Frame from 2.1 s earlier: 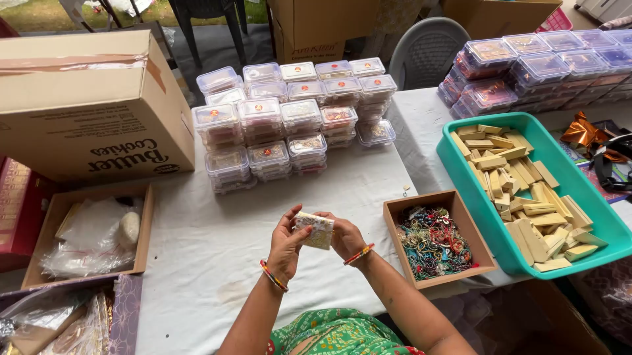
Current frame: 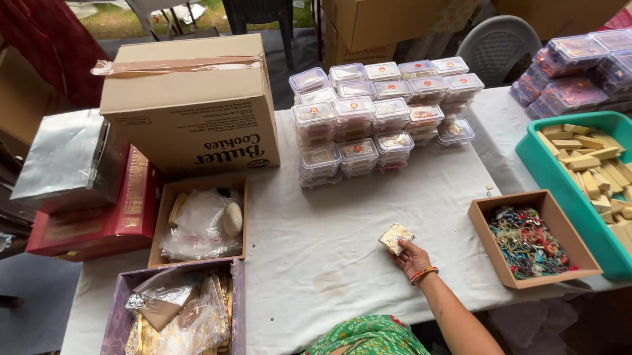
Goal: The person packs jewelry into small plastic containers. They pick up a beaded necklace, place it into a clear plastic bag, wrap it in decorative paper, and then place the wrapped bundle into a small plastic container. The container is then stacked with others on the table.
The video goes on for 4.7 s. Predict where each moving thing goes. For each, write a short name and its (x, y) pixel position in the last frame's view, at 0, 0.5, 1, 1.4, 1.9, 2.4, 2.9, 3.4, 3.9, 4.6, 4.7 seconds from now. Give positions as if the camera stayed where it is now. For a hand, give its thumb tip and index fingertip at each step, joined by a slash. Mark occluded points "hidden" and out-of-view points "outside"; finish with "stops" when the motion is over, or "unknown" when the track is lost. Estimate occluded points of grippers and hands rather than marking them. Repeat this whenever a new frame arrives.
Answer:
gold paper-wrapped bundle: (396, 239) (394, 245) (394, 244) (390, 249) (449, 246) (433, 211) (419, 224) (429, 205) (395, 249) stops
clear plastic container with red sticker: hidden hidden hidden (369, 233) (393, 241) (398, 229) (404, 248) (399, 245) stops
right hand: (402, 241)/(398, 240) (400, 246)/(396, 246) (399, 244)/(394, 244) (395, 248)/(389, 246) (452, 248)/(462, 248) (438, 222)/(435, 215) (425, 244)/(425, 233) (438, 210)/(438, 200) (404, 245)/(393, 239) (401, 254)/(398, 250) (404, 260)/(398, 251)

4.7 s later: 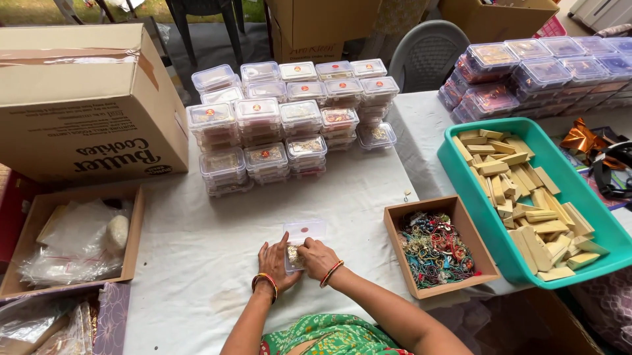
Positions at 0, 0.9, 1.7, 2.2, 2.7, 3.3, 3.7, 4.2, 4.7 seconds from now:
gold paper-wrapped bundle: (294, 254) (302, 252) (302, 242) hidden hidden hidden hidden hidden hidden
clear plastic container with red sticker: (301, 248) (300, 250) (299, 243) (292, 245) (293, 247) (339, 117) (330, 109) stops
left hand: (302, 271)/(286, 233) (300, 270)/(274, 232) (301, 278)/(293, 242) (299, 277)/(290, 243) (298, 280)/(288, 243) (298, 279)/(288, 252) (297, 282)/(288, 255) (291, 279)/(283, 252) (291, 275)/(282, 248)
right hand: (307, 264)/(301, 254) (315, 238)/(316, 221) (315, 264)/(312, 255) (285, 259)/(287, 225) (300, 267)/(296, 229) (357, 130)/(341, 107) (346, 127)/(331, 107) (392, 189)/(391, 171) (428, 226)/(430, 218)

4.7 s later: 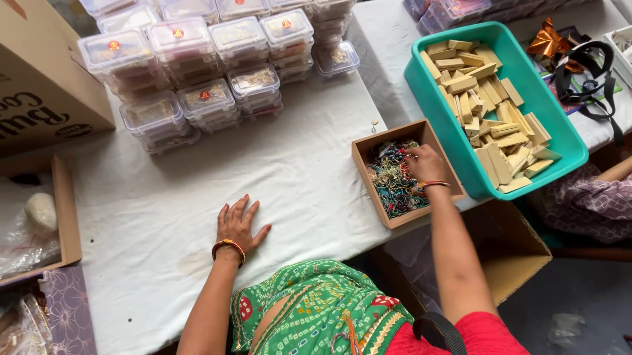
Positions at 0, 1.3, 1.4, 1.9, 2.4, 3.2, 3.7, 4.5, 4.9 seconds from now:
pale beaded necklace: hidden (380, 143) (352, 159) (302, 185) (305, 179) (290, 188) (271, 191) (241, 223) (218, 216)
left hand: (269, 227)/(255, 201) (268, 220)/(256, 197) (289, 211)/(278, 186) (281, 188)/(281, 191) (288, 189)/(280, 160) (284, 180)/(279, 178) (264, 182)/(269, 192) (227, 199)/(236, 215) (170, 215)/(151, 211)
right hand: (405, 159)/(406, 150) (387, 138)/(382, 133) (354, 157)/(346, 150) (315, 185)/(304, 167) (312, 183)/(309, 160) (289, 176)/(291, 171) (273, 194)/(272, 190) (235, 210)/(232, 201) (242, 183)/(247, 166)

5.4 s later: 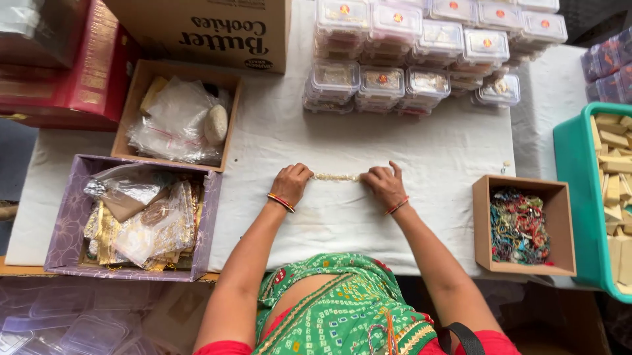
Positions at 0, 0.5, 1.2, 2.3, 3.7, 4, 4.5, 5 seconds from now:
pale beaded necklace: (335, 177) (341, 172) (335, 175) (315, 183) (336, 182) (343, 182) (356, 196) (348, 186)
left hand: (305, 177)/(310, 176) (304, 176)/(310, 172) (295, 169)/(296, 168) (299, 178)/(300, 178) (328, 181)/(331, 168) (334, 191)/(330, 190) (342, 204)/(347, 202) (340, 175)/(346, 168)
right hand: (365, 180)/(363, 175) (376, 173)/(372, 168) (372, 181)/(372, 176) (306, 194)/(303, 171) (338, 188)/(341, 182) (347, 186)/(349, 181) (347, 202)/(350, 192) (351, 177)/(354, 178)

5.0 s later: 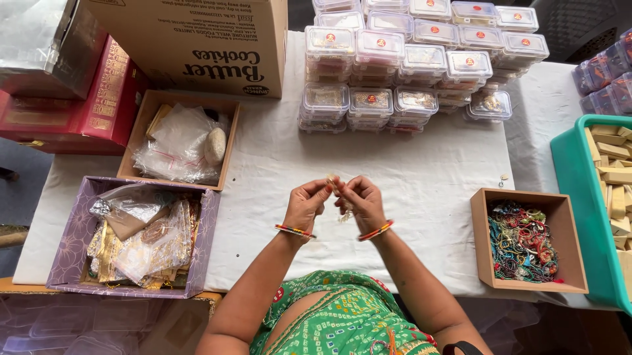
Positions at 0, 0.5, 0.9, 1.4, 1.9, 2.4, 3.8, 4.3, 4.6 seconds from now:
pale beaded necklace: (339, 197) (338, 191) (334, 183) (335, 176) (342, 197) (339, 197) (336, 190) (352, 196) (355, 199)
left hand: (330, 187)/(337, 180) (332, 193)/(339, 189) (326, 180)/(337, 177) (336, 182)/(337, 174) (333, 195)/(344, 194) (335, 203)/(342, 201) (327, 186)/(328, 182) (269, 154)/(267, 144) (162, 134)/(147, 132)
right hand: (343, 189)/(346, 191) (348, 188)/(345, 184) (340, 187)/(340, 181) (340, 196)/(337, 191) (340, 208)/(336, 183) (335, 202)/(340, 192) (356, 174)/(330, 176) (368, 182)/(348, 184) (372, 183)/(351, 187)

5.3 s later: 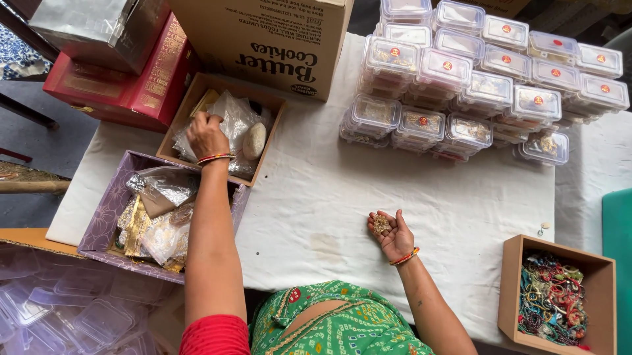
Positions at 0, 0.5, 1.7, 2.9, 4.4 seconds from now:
pale beaded necklace: (380, 225) (382, 227) (375, 232) (368, 236) hidden
small clear plastic bag: (205, 133) (311, 151) (325, 171) (346, 207) (371, 218)
left hand: (212, 123)/(218, 119) (316, 154)/(329, 145) (330, 197)/(333, 193) (356, 214)/(358, 213) (368, 212)/(373, 213)
right hand: (401, 211)/(378, 212) (404, 214)/(381, 214) (383, 217)/(371, 219) (372, 225)/(366, 224) (376, 230)/(395, 206)

